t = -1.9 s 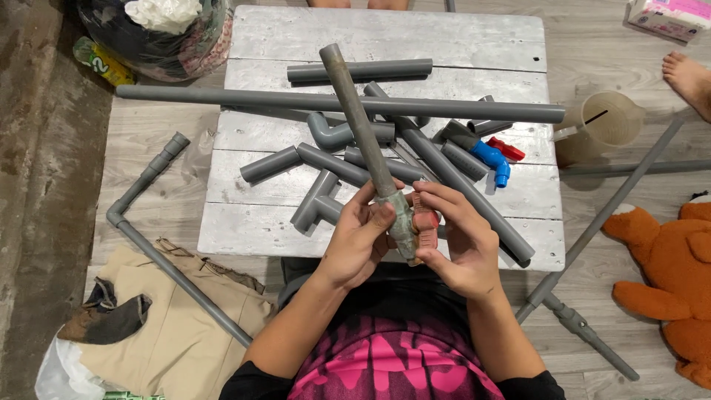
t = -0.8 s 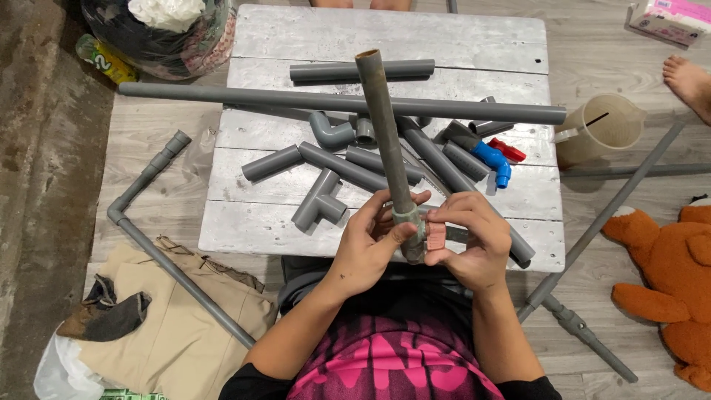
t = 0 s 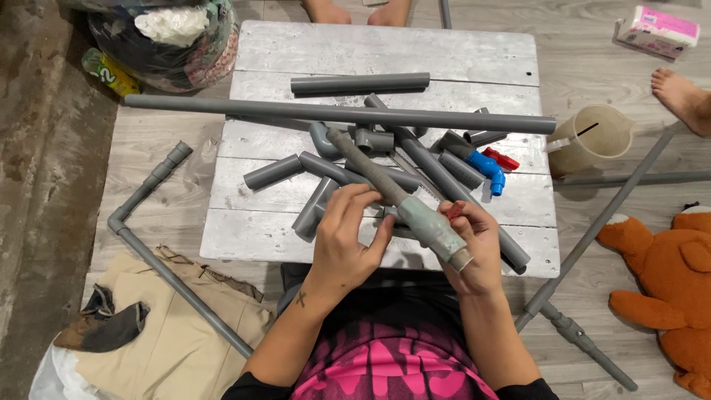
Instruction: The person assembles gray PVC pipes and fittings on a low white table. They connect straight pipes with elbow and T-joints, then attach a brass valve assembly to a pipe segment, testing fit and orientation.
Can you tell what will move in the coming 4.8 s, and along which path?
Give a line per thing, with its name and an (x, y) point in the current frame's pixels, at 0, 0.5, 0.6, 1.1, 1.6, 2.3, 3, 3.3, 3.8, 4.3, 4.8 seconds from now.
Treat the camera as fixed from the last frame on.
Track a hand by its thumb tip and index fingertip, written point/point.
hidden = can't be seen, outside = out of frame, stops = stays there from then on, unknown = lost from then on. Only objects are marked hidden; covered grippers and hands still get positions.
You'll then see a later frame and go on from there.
old pipe with red-handled valve: (398, 198) (377, 199) (375, 199) (374, 210) (375, 208) (376, 211) (353, 194) (357, 195) (363, 198) (357, 194) (417, 203)
left hand: (392, 214)/(387, 197) (382, 210)/(384, 181) (380, 212)/(381, 182) (380, 215)/(380, 188) (377, 215)/(380, 196) (383, 223)/(379, 197) (305, 192)/(316, 168) (300, 185)/(318, 168) (303, 176)/(326, 174) (301, 177)/(314, 164) (369, 181)/(383, 168)
right hand: (457, 216)/(447, 222) (413, 224)/(409, 212) (408, 225)/(405, 212) (397, 230)/(401, 219) (402, 243)/(407, 233) (404, 240)/(411, 195) (412, 221)/(417, 198) (416, 230)/(419, 200) (424, 248)/(436, 216) (445, 237)/(436, 213) (445, 266)/(415, 244)

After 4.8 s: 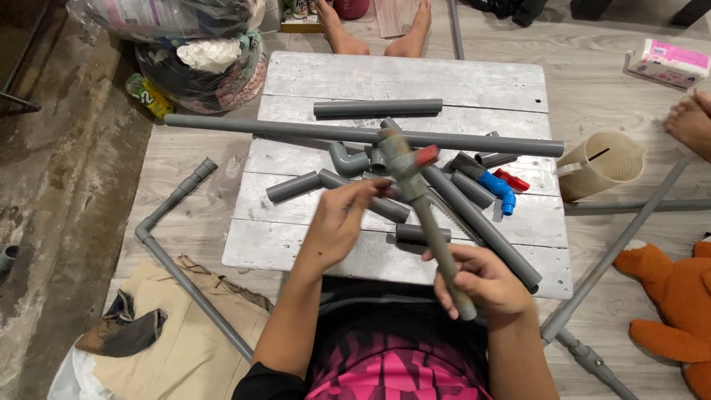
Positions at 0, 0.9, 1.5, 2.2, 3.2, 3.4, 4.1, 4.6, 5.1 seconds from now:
old pipe with red-handled valve: (424, 217) (570, 200) (562, 196) (616, 226) (582, 254) (559, 238) (511, 244) (651, 248) (654, 250)
wide gray PVC T-joint: (377, 159) (401, 161) (405, 154) (453, 250) (454, 267) (459, 273) (465, 266) (422, 203) (398, 161)
left hand: (379, 195)/(392, 183) (406, 173)/(398, 150) (407, 183)/(405, 161) (445, 286)/(458, 231) (449, 306)/(468, 245) (451, 309)/(472, 248) (450, 253)/(483, 235) (438, 227)/(436, 189) (479, 188)/(475, 163)
right hand: (452, 277)/(423, 257) (543, 261)/(529, 229) (532, 257)/(514, 227) (510, 242)/(519, 229) (484, 264)/(476, 258) (509, 268)/(477, 244) (532, 250)/(481, 221) (691, 252)/(658, 237) (690, 251)/(657, 239)

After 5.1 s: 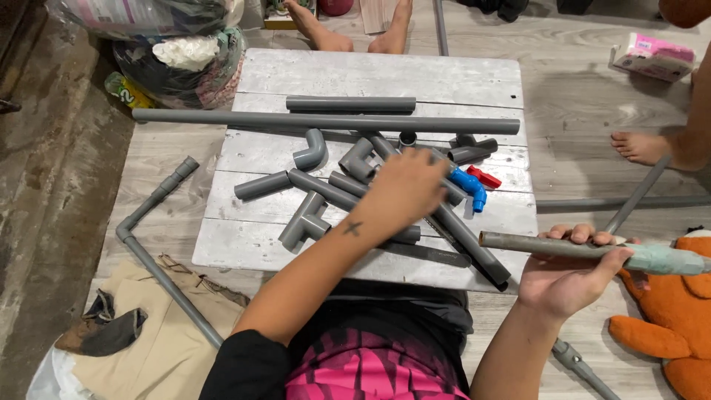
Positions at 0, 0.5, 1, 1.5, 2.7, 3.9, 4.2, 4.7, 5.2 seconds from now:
old pipe with red-handled valve: (600, 252) (604, 254) (597, 256) (584, 256) (558, 226) (551, 283) (553, 284) (549, 248) (549, 236)
narrow gray PVC T-joint: (471, 149) (482, 150) (448, 224) (433, 224) (407, 245) (410, 283) (411, 284) (408, 263) (409, 251)
left hand: (439, 188)/(436, 162) (472, 158)/(475, 152) (430, 214)/(451, 210) (412, 220)/(432, 212) (423, 255)/(414, 256) (424, 305)/(401, 303) (423, 314)/(404, 312) (416, 279)/(410, 279) (418, 261)/(404, 264)
right hand: (633, 253)/(603, 241) (639, 256)/(613, 243) (634, 260)/(604, 245) (611, 262)/(588, 244) (585, 213)/(545, 236) (523, 298)/(529, 299) (528, 313)/(529, 301) (512, 249)/(516, 270) (522, 225)/(516, 257)

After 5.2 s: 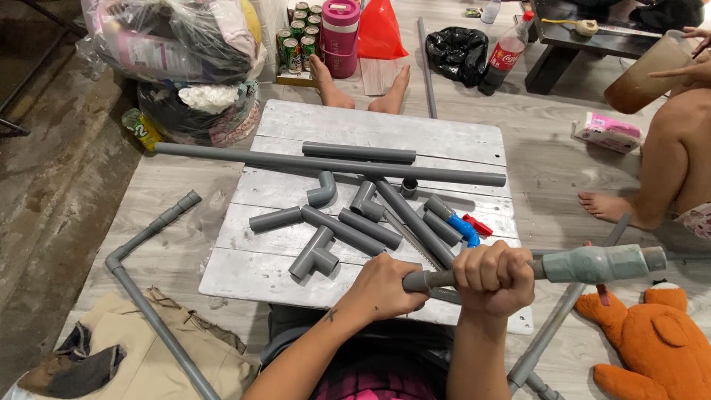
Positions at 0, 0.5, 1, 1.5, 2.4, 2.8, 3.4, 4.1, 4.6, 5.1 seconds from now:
old pipe with red-handled valve: (539, 269) (507, 237) (486, 250) (490, 257) (463, 233) (401, 232) (383, 240) (389, 266) (378, 295) (380, 308)
narrow gray PVC T-joint: (414, 282) (398, 272) (369, 277) (375, 281) (342, 222) (287, 204) (276, 223) (295, 229) (325, 211) (339, 213)
left hand: (421, 294)/(408, 296) (411, 282)/(400, 288) (386, 291)/(371, 298) (392, 296)/(385, 292) (346, 220)/(343, 204) (282, 200)/(290, 195) (283, 210)/(281, 211) (323, 213)/(315, 233) (352, 217)/(343, 227) (355, 220)/(355, 221)
right hand: (516, 258)/(512, 288) (509, 231)/(507, 237) (552, 286)/(546, 210) (558, 268)/(557, 238) (531, 263)/(532, 222) (421, 279)/(466, 214) (400, 258)/(402, 223) (404, 286)/(400, 265) (388, 336)/(387, 327) (411, 348)/(392, 347)

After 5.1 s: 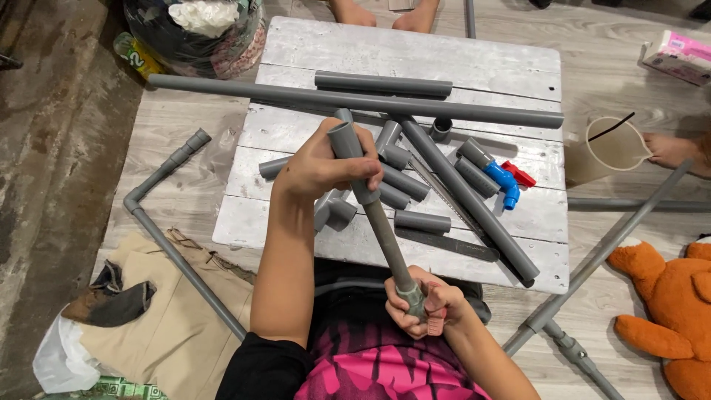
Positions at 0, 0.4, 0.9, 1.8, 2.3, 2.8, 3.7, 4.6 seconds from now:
old pipe with red-handled valve: (398, 264) (388, 246) (431, 241) (554, 239) (513, 257) (486, 262) (504, 268) (425, 261)
narrow gray PVC T-joint: (354, 162) (315, 157) (354, 157) (564, 115) (478, 159) (425, 169) (459, 174) (349, 188)
short gray PVC pipe: (422, 222) (422, 222) (422, 222) (425, 222) (411, 192) (371, 186) (421, 220) (423, 230)
left hand: (372, 171)/(373, 172) (336, 146)/(331, 159) (309, 143)/(301, 106) (424, 231)/(422, 219) (420, 206)/(417, 183) (382, 199)/(377, 172) (422, 229)/(439, 211) (374, 217)/(321, 130)
right hand: (430, 306)/(410, 304) (426, 271)/(391, 268) (464, 283)/(428, 255) (573, 291)/(535, 244) (546, 309)/(506, 268) (523, 307)/(477, 273) (537, 310)/(492, 272) (461, 308)/(432, 264)

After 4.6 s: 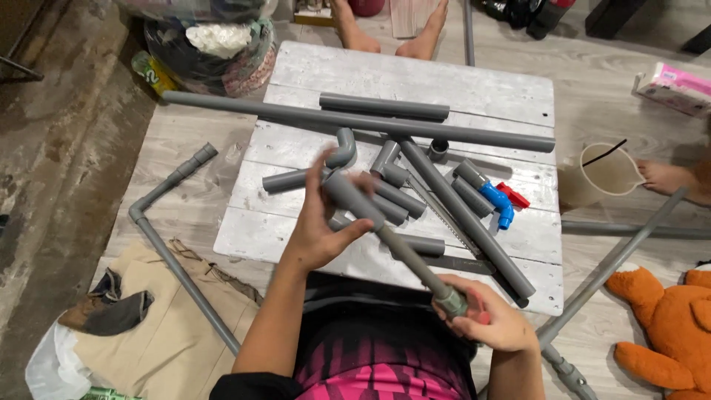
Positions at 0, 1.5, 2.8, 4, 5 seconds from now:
old pipe with red-handled valve: (425, 274) (435, 231) (498, 101) (489, 109) (489, 109)
narrow gray PVC T-joint: (353, 200) (307, 199) (385, 236) (383, 242) (381, 252)
long gray PVC pipe: (358, 121) (358, 121) (358, 121) (321, 64) (526, 71)
left hand: (377, 228)/(328, 145) (320, 174)/(313, 214) (412, 248)/(396, 217) (403, 242)/(396, 212) (359, 249)/(371, 212)
right hand: (460, 323)/(432, 278) (468, 239)/(445, 215) (514, 131)/(518, 98) (484, 144)/(491, 125) (522, 112)/(532, 145)

